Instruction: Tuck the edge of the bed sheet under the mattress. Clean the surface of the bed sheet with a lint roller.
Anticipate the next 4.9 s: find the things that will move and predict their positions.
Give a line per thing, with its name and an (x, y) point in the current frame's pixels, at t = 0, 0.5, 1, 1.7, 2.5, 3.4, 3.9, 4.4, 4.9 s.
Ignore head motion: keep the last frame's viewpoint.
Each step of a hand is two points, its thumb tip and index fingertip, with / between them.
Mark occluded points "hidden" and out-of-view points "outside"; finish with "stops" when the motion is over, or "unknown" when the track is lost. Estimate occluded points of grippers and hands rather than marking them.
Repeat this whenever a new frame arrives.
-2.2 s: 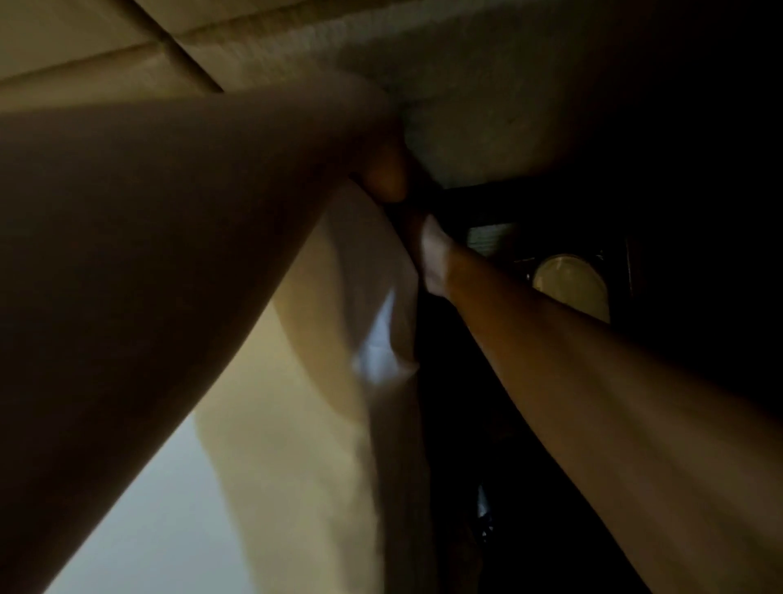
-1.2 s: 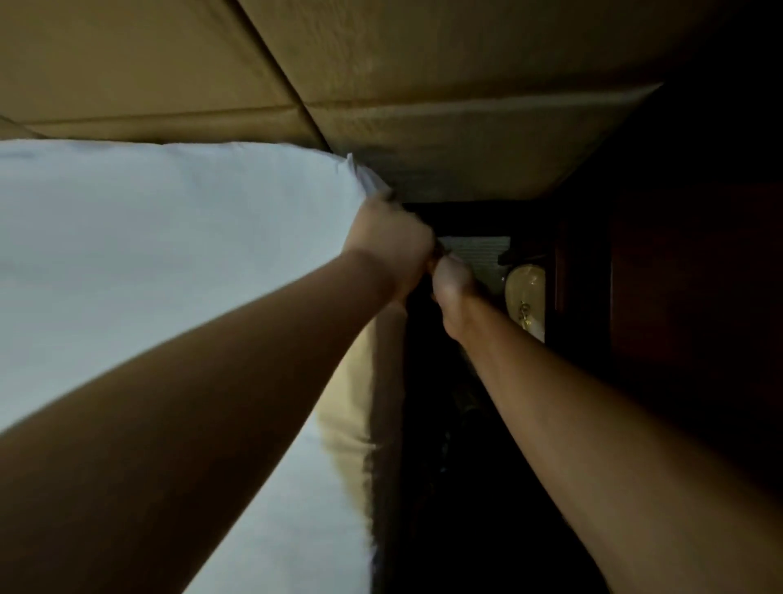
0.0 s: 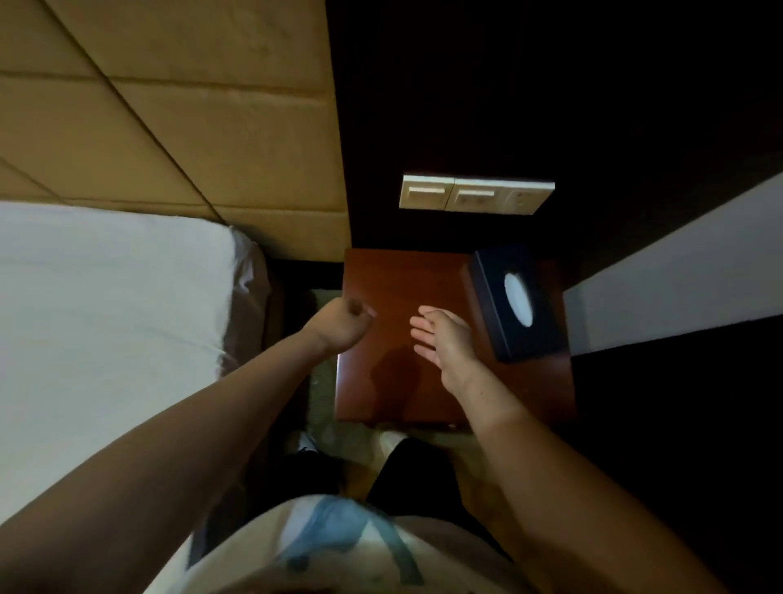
left hand: (370, 314)/(374, 321) (320, 363)/(321, 344) outside unknown
right hand: (428, 317)/(419, 310) (357, 319)/(343, 301) outside unknown

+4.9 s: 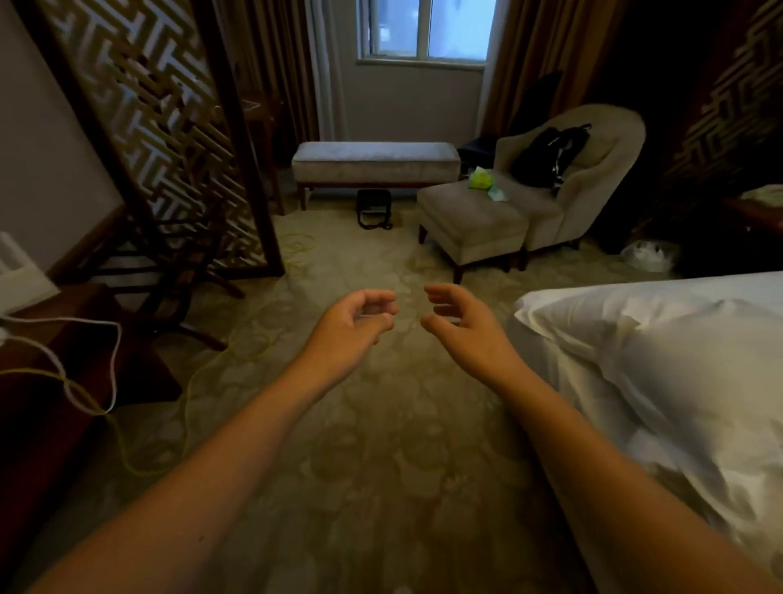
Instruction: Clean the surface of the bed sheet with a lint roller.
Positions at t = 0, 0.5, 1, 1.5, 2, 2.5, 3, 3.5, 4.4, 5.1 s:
left hand: (392, 311)/(400, 291) (425, 180)/(430, 170) (479, 142)/(484, 134) (555, 117)/(562, 111) (637, 107)/(644, 101) (710, 108)/(718, 105) (781, 109)/outside outside outside outside
right hand: (420, 309)/(425, 279) (440, 187)/(446, 173) (490, 145)/(497, 136) (567, 120)/(574, 114) (645, 108)/(654, 105) (719, 112)/(729, 110) outside outside outside outside

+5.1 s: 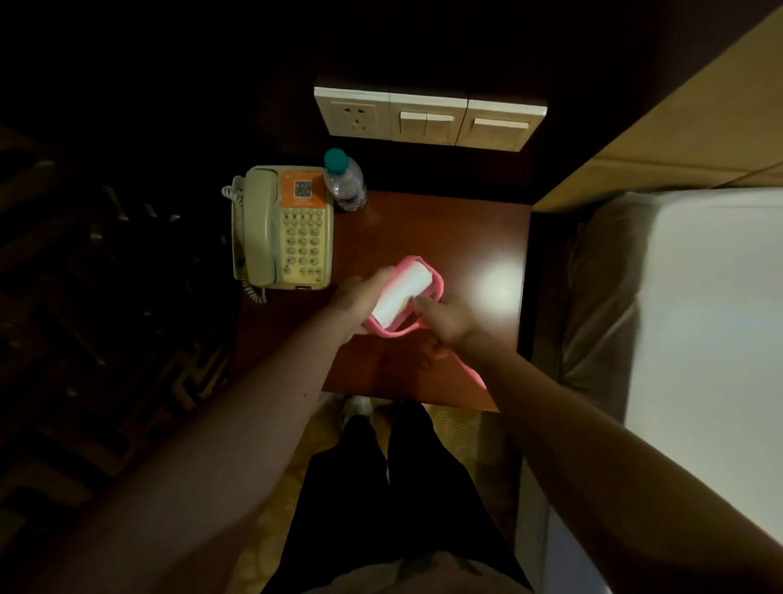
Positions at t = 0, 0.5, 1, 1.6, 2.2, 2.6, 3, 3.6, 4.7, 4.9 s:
pink lint roller: (416, 311) (427, 330) (426, 334) (546, 379) outside outside outside outside outside outside
pink lint roller cover: (394, 278) (395, 283) (372, 303) (373, 305) (373, 305) (373, 305) hidden hidden hidden hidden
left hand: (390, 269)/(385, 291) (396, 278)/(384, 279) (365, 323)/(356, 296) (524, 323)/(504, 340) outside outside outside outside outside outside
right hand: (415, 300)/(415, 319) (431, 315)/(425, 341) (425, 330)/(419, 339) (536, 398)/(521, 385) outside outside outside outside outside outside

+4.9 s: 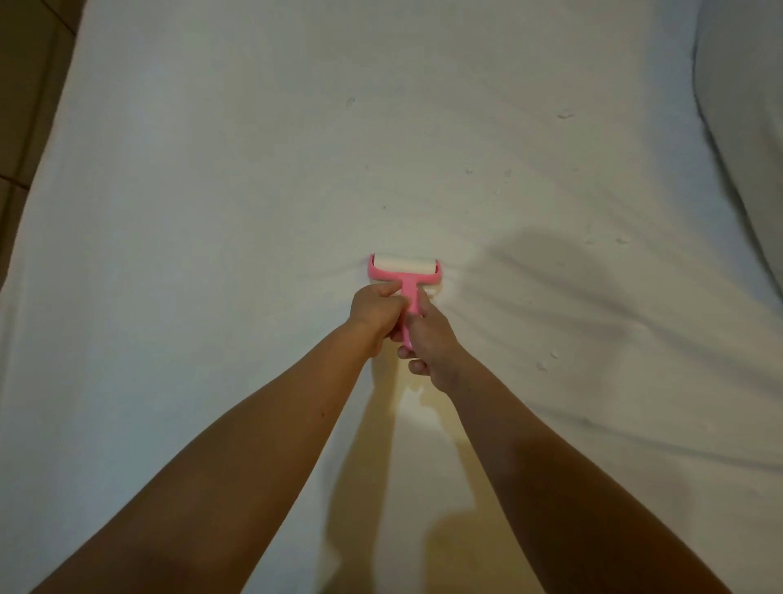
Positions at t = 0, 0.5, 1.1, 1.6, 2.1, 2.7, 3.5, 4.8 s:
pink lint roller: (406, 279) (408, 179) (407, 107) (405, 178) (402, 336) (397, 507) (313, 564) (329, 306)
left hand: (406, 305)/(401, 283) (408, 204)/(402, 186) (405, 129)/(400, 112) (404, 200)/(398, 183) (401, 362)/(397, 338) (397, 532)/(395, 500) (309, 584)/(319, 553) (325, 328)/(339, 320)
right hand: (411, 298)/(392, 291) (408, 200)/(396, 184) (409, 131)/(405, 121) (406, 200)/(406, 188) (407, 370)/(399, 347) (406, 539)/(389, 514) (315, 593)/(297, 593) (337, 330)/(329, 319)

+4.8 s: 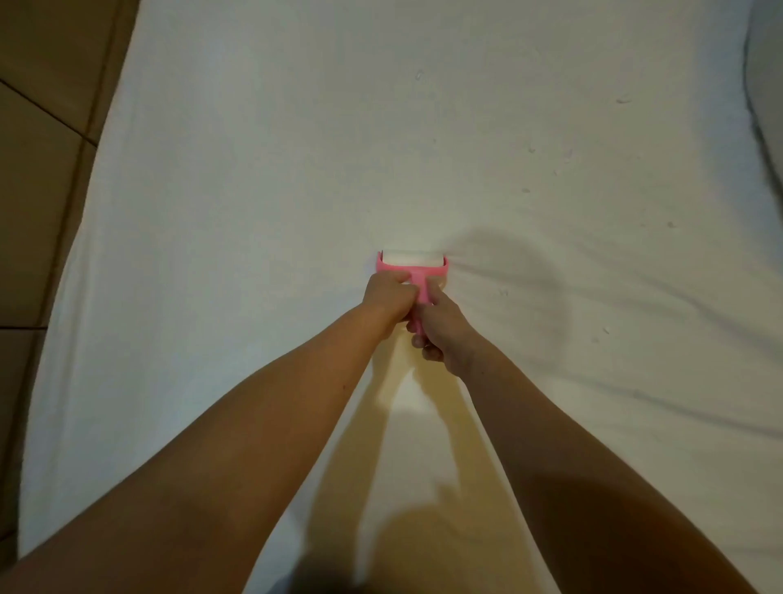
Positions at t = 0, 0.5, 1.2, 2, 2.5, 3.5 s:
pink lint roller: (415, 272) (390, 243) (393, 143) (430, 65) (431, 82) (419, 418)
left hand: (411, 292)/(426, 285) (388, 260)/(393, 252) (387, 164)/(392, 151) (424, 81)/(429, 71) (430, 98)/(435, 90) (427, 446)/(428, 446)
right hand: (423, 295)/(410, 285) (395, 267)/(393, 243) (389, 169)/(388, 155) (428, 99)/(435, 72) (442, 109)/(429, 106) (422, 458)/(418, 420)

